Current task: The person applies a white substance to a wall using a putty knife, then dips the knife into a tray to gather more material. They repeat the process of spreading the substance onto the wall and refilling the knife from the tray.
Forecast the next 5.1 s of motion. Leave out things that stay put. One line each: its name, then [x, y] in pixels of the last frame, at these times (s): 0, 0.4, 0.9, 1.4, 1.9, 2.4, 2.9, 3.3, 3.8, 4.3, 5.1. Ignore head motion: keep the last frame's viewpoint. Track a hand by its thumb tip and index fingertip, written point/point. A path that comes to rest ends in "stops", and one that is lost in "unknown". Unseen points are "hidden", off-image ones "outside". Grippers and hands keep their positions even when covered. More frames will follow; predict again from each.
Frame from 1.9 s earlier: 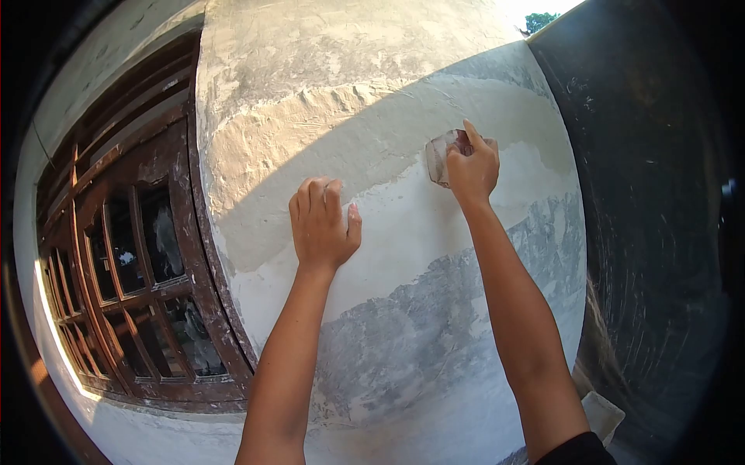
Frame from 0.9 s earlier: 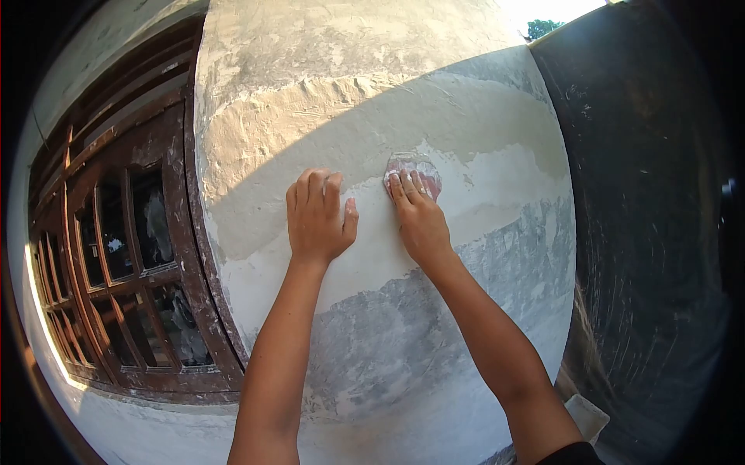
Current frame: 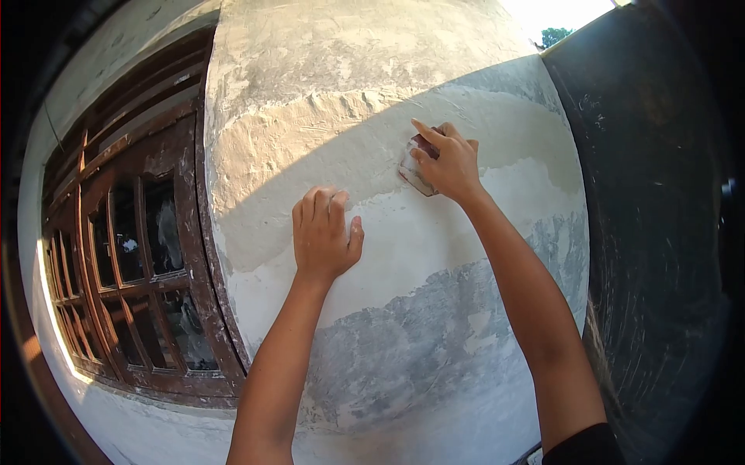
red plastic putty knife: [420, 162] [420, 159] [416, 165] [442, 156] [454, 187] [480, 254] [533, 291] [537, 339] [552, 403] [575, 448] [576, 456]
left hand: [353, 220]/[346, 195] [353, 220]/[346, 195] [352, 219]/[345, 196] [352, 219]/[345, 195] [356, 220]/[351, 197] [441, 274]/[437, 249] [521, 327]/[517, 311] [521, 368]/[517, 357] [538, 419]/[536, 410] [557, 463]/[550, 456] outside
right hand: [417, 153]/[415, 126] [419, 149]/[416, 121] [416, 154]/[419, 127] [446, 141]/[458, 121] [461, 173]/[475, 147] [490, 240]/[485, 215] [539, 282]/[533, 261] [543, 332]/[538, 316] [557, 397]/[555, 382] [579, 442]/[576, 438] [580, 451]/[578, 448]

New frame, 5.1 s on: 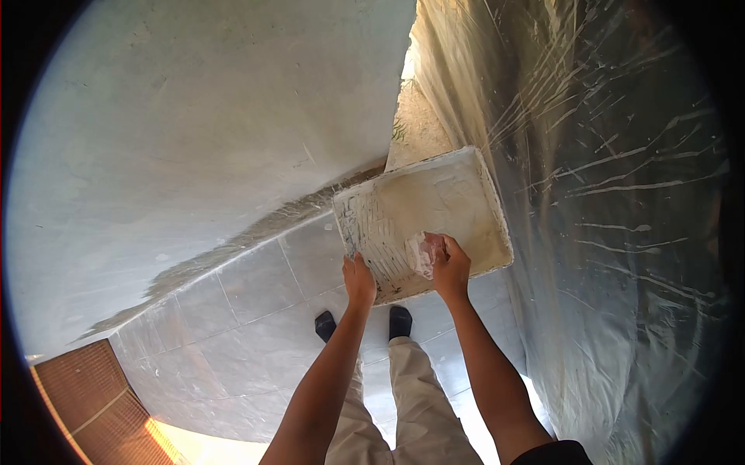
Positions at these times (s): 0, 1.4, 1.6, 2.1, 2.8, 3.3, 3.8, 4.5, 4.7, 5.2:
red plastic putty knife: [425, 253] [423, 228] [423, 230] [418, 231] [402, 238] [393, 240] [394, 243] [378, 241] [371, 234] [231, 188]
left hand: [357, 252]/[347, 254] [361, 260]/[351, 256] [360, 260]/[351, 256] [359, 261]/[352, 256] [344, 261]/[354, 254] [343, 261]/[352, 255] [344, 263]/[355, 255] [344, 265]/[353, 259] [326, 268]/[332, 259] [141, 256]/[148, 210]
right hand: [436, 249]/[437, 237] [430, 222]/[434, 210] [431, 224]/[434, 210] [427, 224]/[433, 210] [413, 232]/[413, 222] [400, 234]/[406, 221] [401, 238]/[408, 224] [392, 233]/[391, 224] [381, 229]/[378, 221] [258, 185]/[261, 163]

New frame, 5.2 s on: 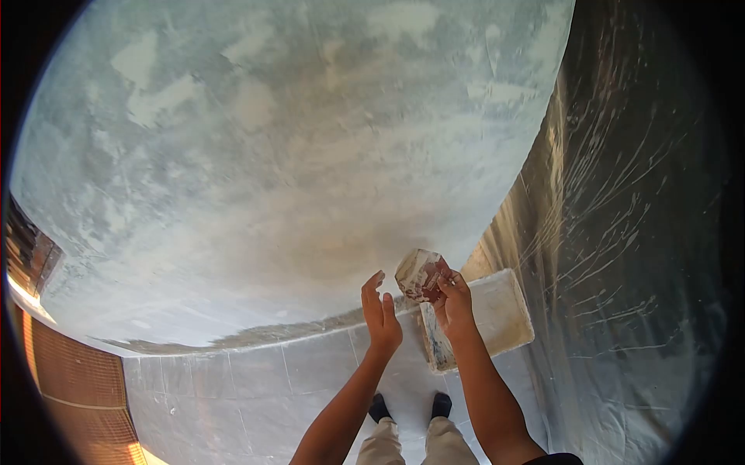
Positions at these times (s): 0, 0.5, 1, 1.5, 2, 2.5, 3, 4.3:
red plastic putty knife: [421, 276] [378, 178] outside hidden hidden hidden hidden hidden
left hand: [386, 293]/[381, 274] [285, 205]/[275, 155] unknown
right hand: [438, 276]/[438, 268] [411, 191]/[404, 159] outside unknown

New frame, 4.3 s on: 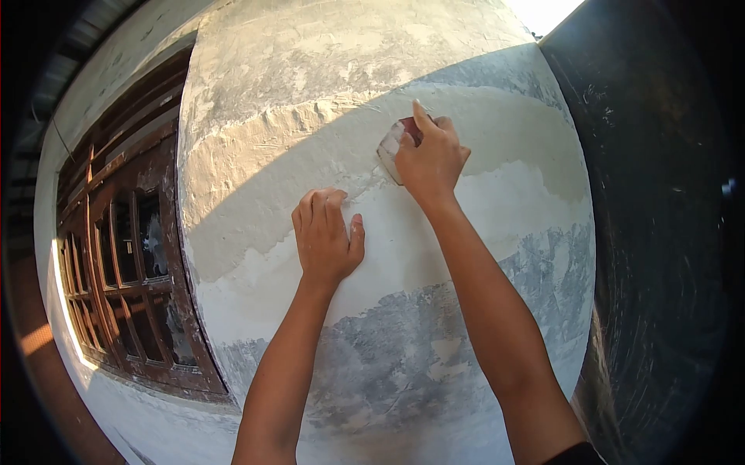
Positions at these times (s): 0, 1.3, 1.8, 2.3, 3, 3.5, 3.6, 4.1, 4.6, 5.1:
red plastic putty knife: [399, 149] [372, 172] [415, 152] [430, 152] [385, 179] [431, 151] [401, 153] [401, 163] [487, 213] [548, 273]
left hand: [355, 218]/[344, 192] [351, 217]/[337, 190] [355, 219]/[344, 193] [356, 218]/[343, 194] [355, 218]/[343, 194] [357, 221]/[347, 197] [358, 220]/[348, 196] [359, 222]/[349, 199] [359, 220]/[354, 197] [521, 291]/[525, 267]
right hand: [408, 139]/[413, 111] [379, 164]/[381, 134] [428, 144]/[434, 117] [427, 145]/[434, 119] [400, 168]/[409, 141] [432, 142]/[441, 119] [423, 146]/[433, 120] [413, 154]/[424, 129] [501, 203]/[511, 176] [559, 261]/[557, 240]

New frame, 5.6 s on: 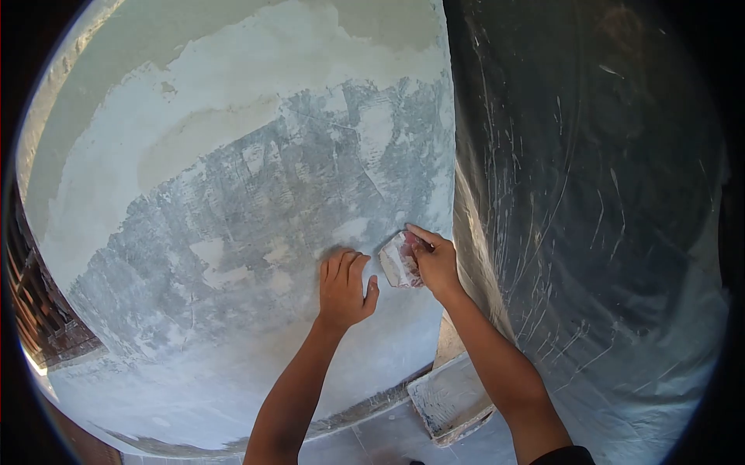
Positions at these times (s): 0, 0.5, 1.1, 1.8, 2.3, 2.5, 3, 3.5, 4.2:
red plastic putty knife: [400, 258] [412, 353] [444, 406] [464, 399] [457, 387] [455, 386] [455, 387] [455, 391] [441, 396]
left hand: [369, 279]/[366, 256] [391, 363]/[391, 348] [413, 412]/[406, 399] [424, 412]/[417, 417] stops
right hand: [415, 245]/[408, 227] [428, 343]/[422, 330] [450, 399]/[453, 393] [470, 394]/[470, 390] [461, 382]/[461, 377] [459, 381]/[457, 376] [459, 382]/[459, 377] [458, 385]/[459, 379] [446, 389]/[447, 384]

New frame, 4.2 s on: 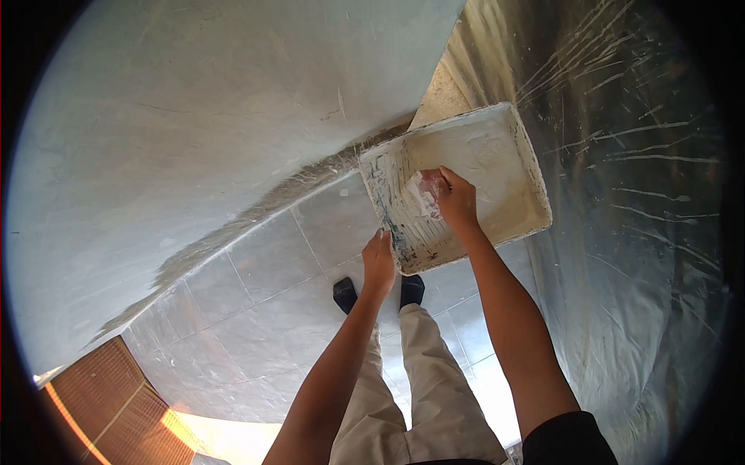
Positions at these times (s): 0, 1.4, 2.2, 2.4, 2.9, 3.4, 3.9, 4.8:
red plastic putty knife: [426, 192] [410, 186] [432, 199] [428, 199] [423, 204] [421, 206] [422, 182] hidden
left hand: [384, 233]/[386, 230] [380, 226]/[387, 222] [374, 231]/[385, 221] [374, 229]/[382, 220] [379, 232]/[380, 222] [378, 231]/[379, 222] [353, 219]/[352, 202] unknown
right hand: [437, 181]/[439, 169] [417, 173]/[412, 159] [442, 188]/[446, 175] [437, 189]/[442, 177] [438, 195]/[441, 182] [435, 196]/[441, 184] [440, 178]/[435, 158] unknown

